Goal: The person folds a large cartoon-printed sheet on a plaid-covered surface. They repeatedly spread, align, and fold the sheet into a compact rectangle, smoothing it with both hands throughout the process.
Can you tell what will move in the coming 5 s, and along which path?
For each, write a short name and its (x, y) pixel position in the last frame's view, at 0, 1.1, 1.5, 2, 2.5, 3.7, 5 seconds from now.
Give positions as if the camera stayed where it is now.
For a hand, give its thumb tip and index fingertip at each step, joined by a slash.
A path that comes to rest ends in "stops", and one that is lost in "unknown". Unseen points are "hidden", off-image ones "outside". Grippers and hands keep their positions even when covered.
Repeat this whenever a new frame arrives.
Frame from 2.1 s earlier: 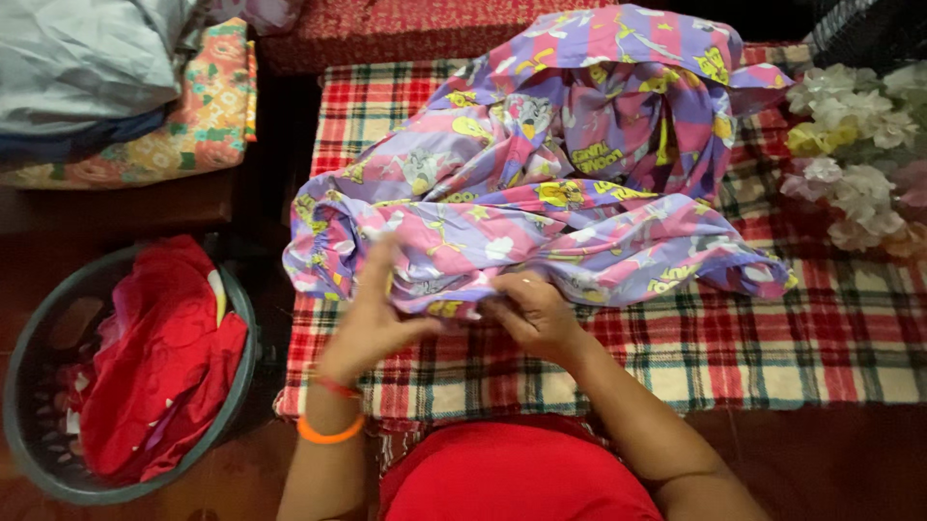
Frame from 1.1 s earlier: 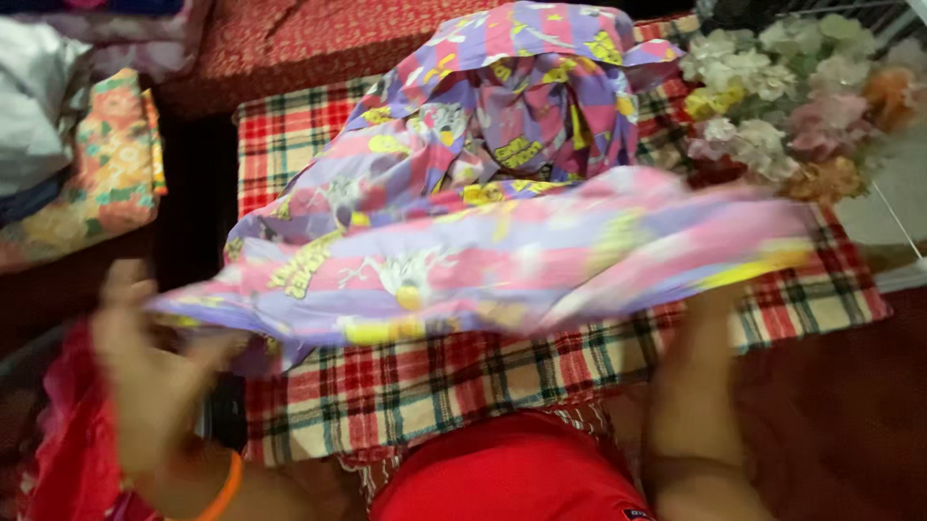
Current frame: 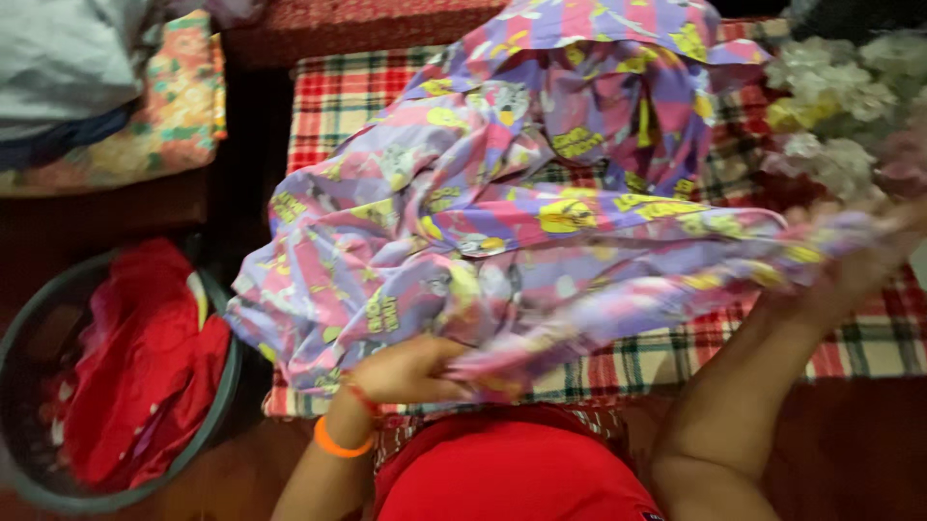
purple and pink cartoon-printed sheet: (507, 210) (495, 190) (490, 179) (507, 182) (508, 187) (500, 185) (454, 200)
left hand: (464, 390)/(471, 366) (297, 309)/(272, 311) (331, 237)/(338, 219) (463, 302)/(454, 275) (446, 288)/(446, 299) (321, 289)/(313, 232) (189, 266)/(162, 234)
right hand: (769, 236)/(776, 220) (525, 196)/(523, 190) (508, 213)/(489, 187) (519, 225)/(505, 194) (534, 247)/(511, 219) (502, 215)/(498, 202) (469, 304)/(447, 282)

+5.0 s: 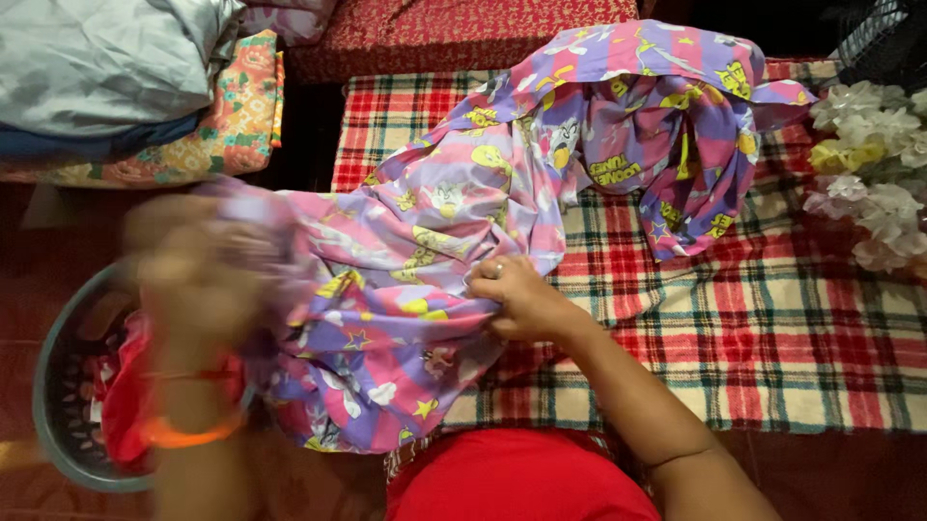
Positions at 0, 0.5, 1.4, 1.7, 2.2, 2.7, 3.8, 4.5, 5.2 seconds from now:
purple and pink cartoon-printed sheet: (485, 217) (501, 208) (476, 198) (496, 211) (504, 218) (514, 245) (519, 236) (501, 223) (501, 217)
left hand: (237, 267)/(216, 237) (366, 295)/(375, 263) (437, 316)/(449, 299) (241, 261)/(252, 252) (467, 335)/(477, 313) (317, 300)/(330, 277) (474, 345)/(466, 327) (348, 245)/(330, 229) (244, 219)/(246, 233)
right hand: (493, 319)/(473, 296) (525, 271)/(520, 257) (528, 177)/(522, 162) (545, 282)/(551, 285) (486, 331)/(487, 316) (607, 313)/(611, 288) (489, 43)/outside (686, 245)/(701, 227) (742, 269)/(739, 231)

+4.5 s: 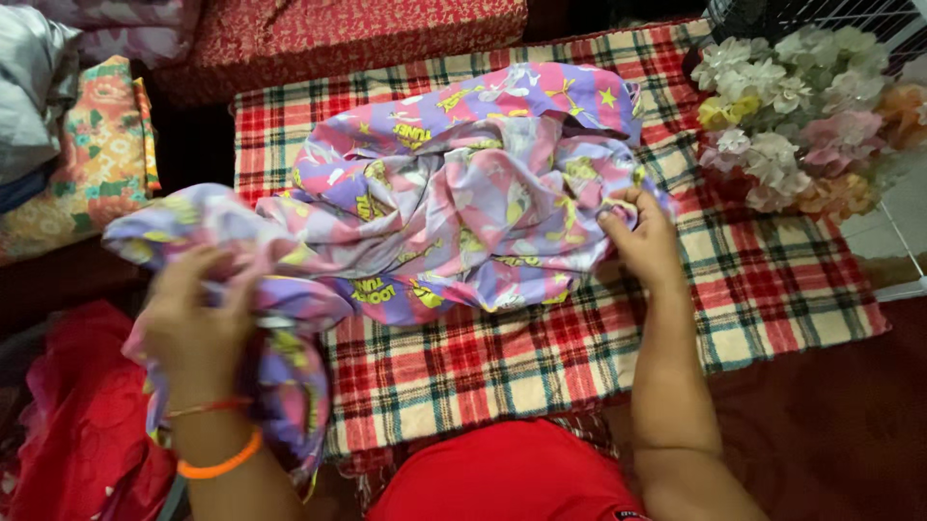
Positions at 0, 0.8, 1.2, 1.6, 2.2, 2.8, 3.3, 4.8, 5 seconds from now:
purple and pink cartoon-printed sheet: (420, 224) (420, 218) (401, 240) (426, 230) (428, 236) (440, 222) (443, 200) (420, 221) (425, 222)
left hand: (257, 276)/(234, 263) (138, 266)/(145, 281) outside/(7, 327) (446, 294)/(454, 276) (353, 270)/(353, 282) (441, 305)/(434, 292) (427, 198)/(425, 180) (109, 216)/(115, 217) (196, 203)/(168, 190)
right hand: (603, 215)/(615, 195) (654, 229)/(645, 194) (609, 258)/(612, 243) (501, 354)/(472, 300) (598, 279)/(597, 264) (544, 266)/(531, 260) (506, 193)/(503, 145) (656, 133)/(650, 134) (639, 128)/(645, 123)

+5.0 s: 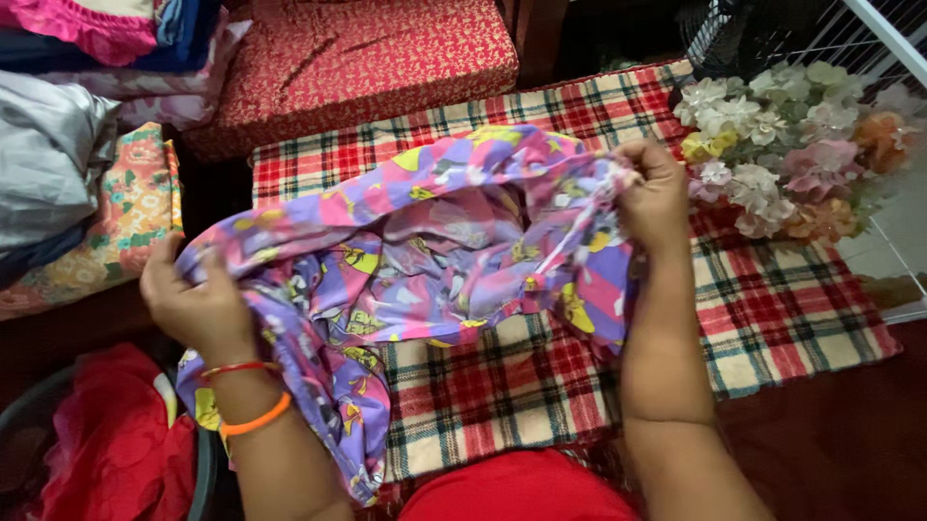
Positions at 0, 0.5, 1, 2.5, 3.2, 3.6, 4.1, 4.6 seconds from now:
purple and pink cartoon-printed sheet: (420, 260) (424, 262) (425, 283) (421, 270) (448, 261) (437, 256) (443, 255) (414, 270)
left hand: (211, 252)/(186, 242) (491, 273)/(485, 239) (392, 239)/(389, 226) (231, 323)/(211, 309) (435, 308)/(431, 285) (411, 274)/(406, 267) (381, 236)/(370, 233) (156, 263)/(137, 257)
right hand: (615, 166)/(619, 162) (536, 261)/(532, 248) (576, 273)/(584, 260) (720, 176)/(718, 166) (737, 174)/(743, 148) (626, 200)/(625, 189) (591, 223)/(593, 202) (628, 219)/(630, 203)

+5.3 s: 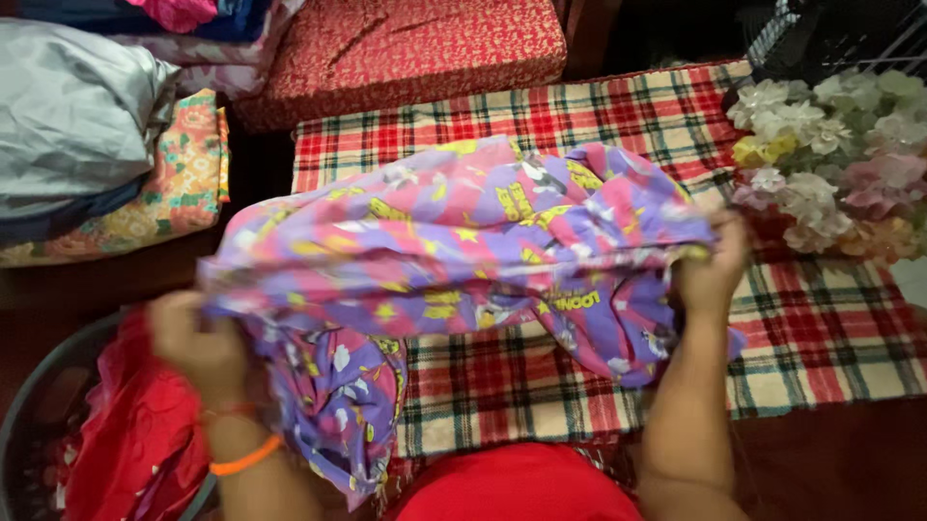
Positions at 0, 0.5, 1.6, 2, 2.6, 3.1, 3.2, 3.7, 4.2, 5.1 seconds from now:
purple and pink cartoon-printed sheet: (449, 260) (444, 267) (461, 250) (463, 252) (449, 231) (467, 255) (469, 253) (485, 238) (473, 244) (466, 236)
left hand: (208, 301)/(205, 302) (296, 325)/(295, 308) (289, 317)/(244, 285) (360, 273)/(334, 232) (169, 293)/(166, 283) (282, 250)/(283, 233) (366, 216)/(372, 209) (434, 184)/(428, 185) (424, 276)/(452, 264) (225, 245)/(224, 243)
right hand: (684, 234)/(709, 212) (546, 277)/(544, 234) (738, 179)/(751, 156) (630, 229)/(621, 204) (720, 224)/(713, 213) (711, 280)/(712, 248) (687, 271)/(684, 244) (602, 243)/(595, 226) (607, 229)/(602, 207) (689, 190)/(691, 156)

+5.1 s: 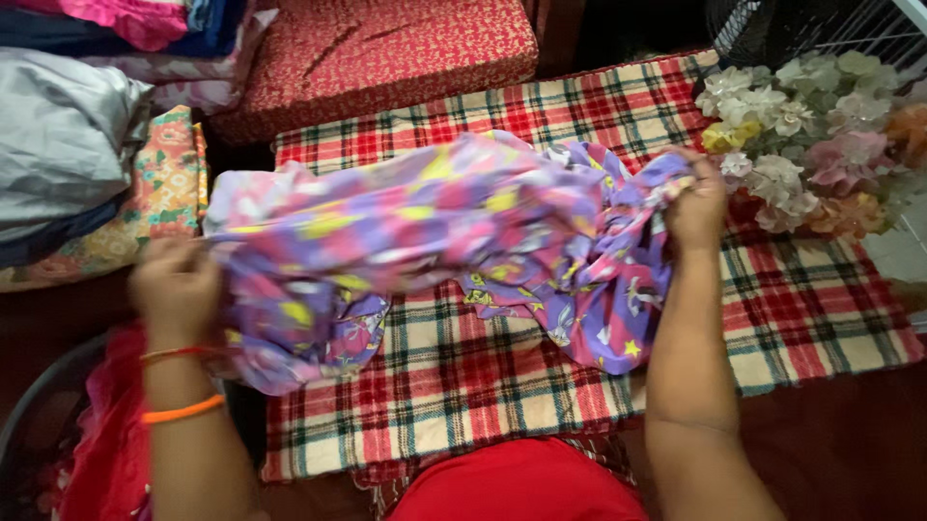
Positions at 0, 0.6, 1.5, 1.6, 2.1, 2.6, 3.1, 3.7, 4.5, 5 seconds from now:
purple and pink cartoon-printed sheet: (449, 239) (458, 253) (427, 260) (438, 242) (399, 245) (364, 174) (383, 184) (403, 197) (436, 212) (442, 211)
left hand: (208, 259)/(208, 256) (20, 337)/(25, 318) (211, 253)/(217, 226) (208, 273)/(216, 245) (403, 362)/(418, 345) (437, 264)/(435, 231) (423, 348)/(427, 329) (327, 456)/(331, 456) (514, 462)/(536, 460) (529, 453)/(555, 459)
right hand: (665, 184)/(665, 151) (768, 133)/(781, 96) (590, 156)/(579, 161) (619, 126)/(604, 126) (521, 92)/(516, 77) (436, 94)/(453, 34) (433, 259)/(439, 210) (576, 172)/(574, 151) (589, 221)/(585, 210) (415, 274)/(420, 238)

